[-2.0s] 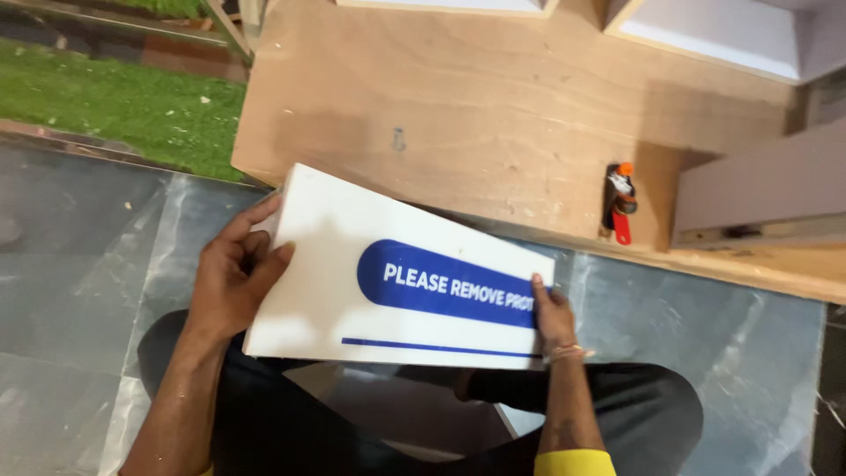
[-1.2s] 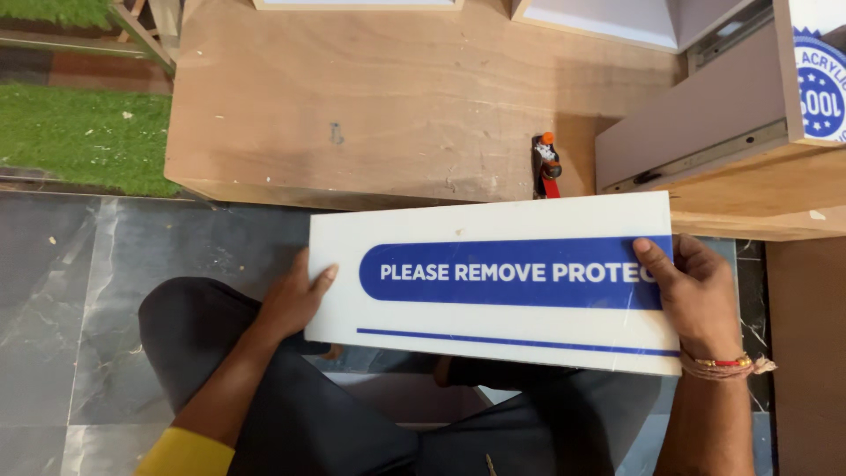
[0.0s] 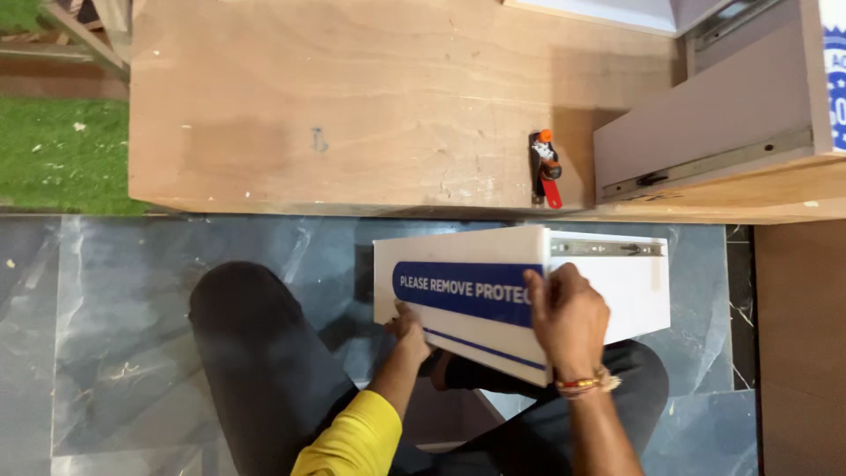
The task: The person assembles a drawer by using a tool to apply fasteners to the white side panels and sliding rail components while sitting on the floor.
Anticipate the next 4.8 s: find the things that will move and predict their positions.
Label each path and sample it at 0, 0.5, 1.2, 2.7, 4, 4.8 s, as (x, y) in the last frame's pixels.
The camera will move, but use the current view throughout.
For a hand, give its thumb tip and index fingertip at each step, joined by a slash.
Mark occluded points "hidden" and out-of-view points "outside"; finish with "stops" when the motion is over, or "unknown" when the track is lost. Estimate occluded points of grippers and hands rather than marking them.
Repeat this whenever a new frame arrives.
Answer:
white drawer with blue-lettered front: (522, 294) (519, 283) (526, 250) (527, 228) (547, 263) (547, 263)
small hand plane with orange knob and red handle: (545, 168) (545, 168) (545, 168) (556, 120) (525, 372) (531, 365)
left hand: (398, 297)/(394, 323) (404, 282)/(428, 280) (412, 253)/(434, 259) (455, 283)/(432, 241) unknown
right hand: (528, 274)/(552, 291) (436, 276)/(455, 282) (437, 235)/(458, 236) (548, 108)/(568, 98) (544, 389)/(528, 340) (551, 380)/(539, 334)

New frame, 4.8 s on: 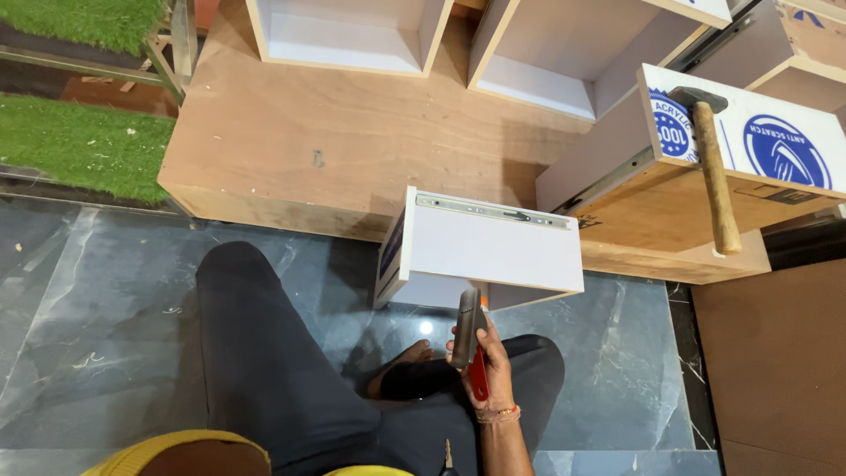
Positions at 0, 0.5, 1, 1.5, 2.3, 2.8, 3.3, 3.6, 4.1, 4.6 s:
small hand plane with orange knob and red handle: (471, 338) (467, 335) (455, 296) (396, 255) (403, 184) (401, 240) (389, 285) (404, 181) (404, 238) (393, 277)
left hand: outside (384, 463)/(433, 430) (411, 303)/(390, 247) (405, 264)/(402, 246) (421, 288)/(394, 246) (423, 289)/(399, 245) (397, 257)/(398, 249) (422, 283)/(399, 242) (425, 284)/(405, 243) (416, 271)/(401, 243)
right hand: (481, 331)/(475, 305) (479, 329)/(472, 305) (450, 304)/(476, 269) (389, 276)/(405, 234) (398, 197)/(410, 165) (396, 248)/(411, 219) (386, 303)/(401, 262) (400, 196)/(412, 169) (400, 247)/(414, 218) (392, 290)/(405, 252)

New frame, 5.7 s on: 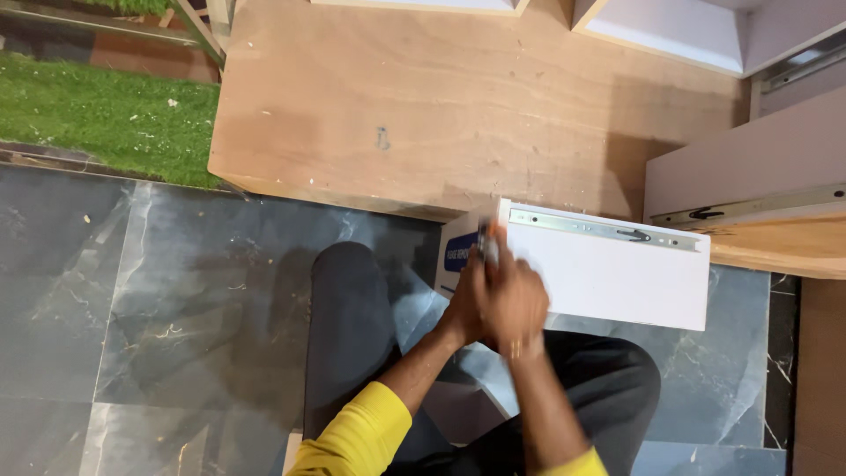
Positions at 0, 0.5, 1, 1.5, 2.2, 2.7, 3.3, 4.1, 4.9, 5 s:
small hand plane with orange knob and red handle: (490, 257) (509, 183) (500, 220) (492, 309) (487, 282) (488, 340) (491, 321) (495, 298) (508, 194) (506, 195)
left hand: (507, 299)/(484, 247) (510, 296)/(489, 247) (501, 283)/(498, 262) (510, 310)/(490, 253) (501, 294)/(489, 256) (506, 299)/(483, 250) (507, 297)/(484, 247) (517, 300)/(492, 247) (504, 290)/(489, 256) (518, 307)/(484, 250)
right hand: (480, 269)/(501, 230) (498, 194)/(519, 158) (490, 231)/(511, 195) (483, 313)/(509, 273) (479, 290)/(502, 251) (477, 335)/(501, 292) (478, 327)/(501, 285) (484, 304)/(508, 265) (497, 208)/(519, 175) (496, 207)/(517, 171)

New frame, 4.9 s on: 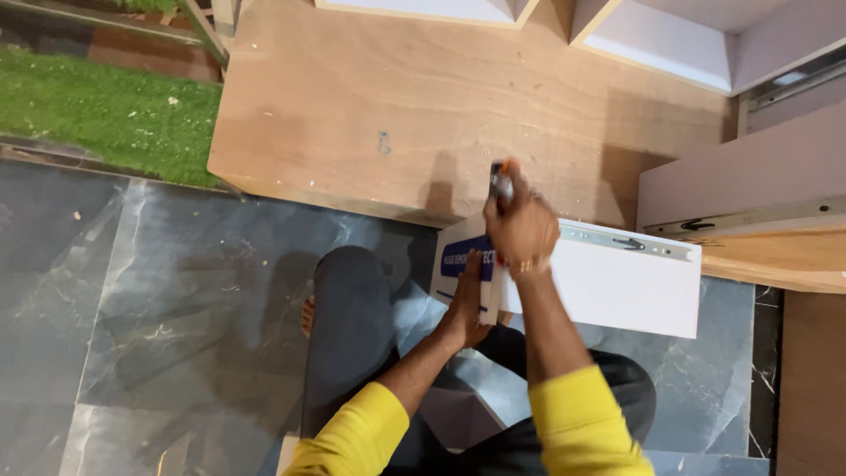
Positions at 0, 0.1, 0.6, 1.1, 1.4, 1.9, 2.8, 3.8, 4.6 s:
white drawer with blue-lettered front: (575, 278) (576, 274) (574, 271) (573, 266) (575, 269) (581, 279) (573, 256) (578, 268) (579, 274)
small hand plane with orange knob and red handle: (502, 193) (501, 194) (499, 203) (491, 288) (495, 225) (511, 192) (486, 290) (500, 206) (502, 201)
left hand: (498, 288)/(483, 254) (511, 304)/(478, 248) (503, 304)/(481, 251) (506, 297)/(484, 250) (505, 307)/(483, 252) (500, 291)/(486, 259) (492, 282)/(480, 244) (517, 307)/(492, 249) (488, 268)/(495, 255)
right hand: (491, 207)/(513, 173) (491, 206)/(511, 170) (486, 216)/(508, 181) (478, 292)/(502, 256) (486, 235)/(509, 198) (498, 200)/(521, 166) (476, 302)/(498, 263) (490, 219)/(513, 183) (492, 216)/(515, 179)

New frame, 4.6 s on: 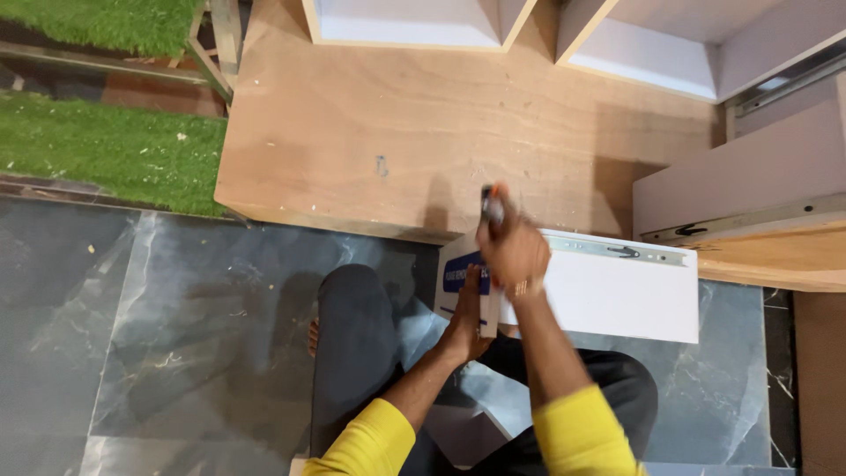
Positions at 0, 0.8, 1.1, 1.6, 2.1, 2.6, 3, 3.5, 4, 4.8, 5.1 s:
small hand plane with orange knob and red handle: (493, 218) (487, 310) (487, 246) (484, 331) (483, 330) (487, 243) (493, 253) (486, 336) (484, 329) (488, 310) (491, 253)
left hand: (483, 284)/(491, 271) (484, 292)/(474, 266) (482, 283)/(494, 272) (503, 317)/(476, 268) (499, 308)/(476, 264) (469, 264)/(499, 278) (480, 279)/(501, 280) (501, 315)/(475, 266) (513, 317)/(483, 268) (497, 297)/(490, 270) (497, 288)/(495, 262)
right hand: (484, 232)/(504, 196) (477, 319)/(498, 280) (479, 252)/(500, 217) (475, 339)/(495, 298) (472, 333)/(492, 293) (480, 253)/(498, 216) (483, 262)/(504, 229) (475, 340)/(495, 299) (475, 334)/(495, 294) (477, 316)/(498, 280) (478, 271)/(498, 233)

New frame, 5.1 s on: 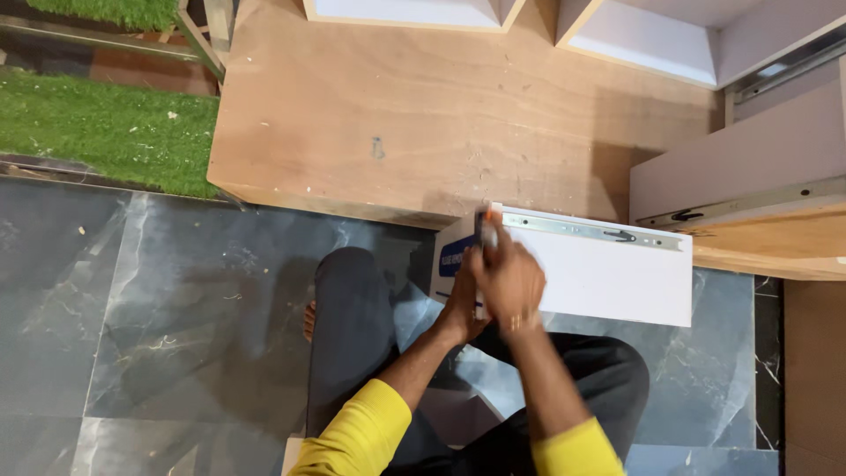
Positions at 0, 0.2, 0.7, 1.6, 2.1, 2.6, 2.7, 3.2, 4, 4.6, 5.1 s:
small hand plane with orange knob and red handle: (488, 241) (480, 340) (480, 302) (490, 245) (485, 299) (482, 343) (487, 295) (480, 340) (493, 227) (491, 269) (484, 341)
left hand: (493, 276)/(491, 250) (489, 284)/(474, 252) (465, 255)/(492, 261) (484, 272)/(493, 256) (496, 288)/(482, 251) (501, 304)/(472, 253) (505, 302)/(477, 253) (478, 278)/(471, 258) (485, 267)/(498, 263) (478, 275)/(493, 263) (502, 304)/(474, 256)
right hand: (475, 258)/(495, 221) (468, 345)/(488, 305) (469, 311)/(489, 272) (480, 260)/(500, 224) (471, 305)/(492, 269) (470, 349)/(492, 309) (475, 305)/(495, 268) (469, 344)/(489, 302) (483, 240)/(503, 207) (478, 275)/(499, 238) (471, 343)/(492, 299)

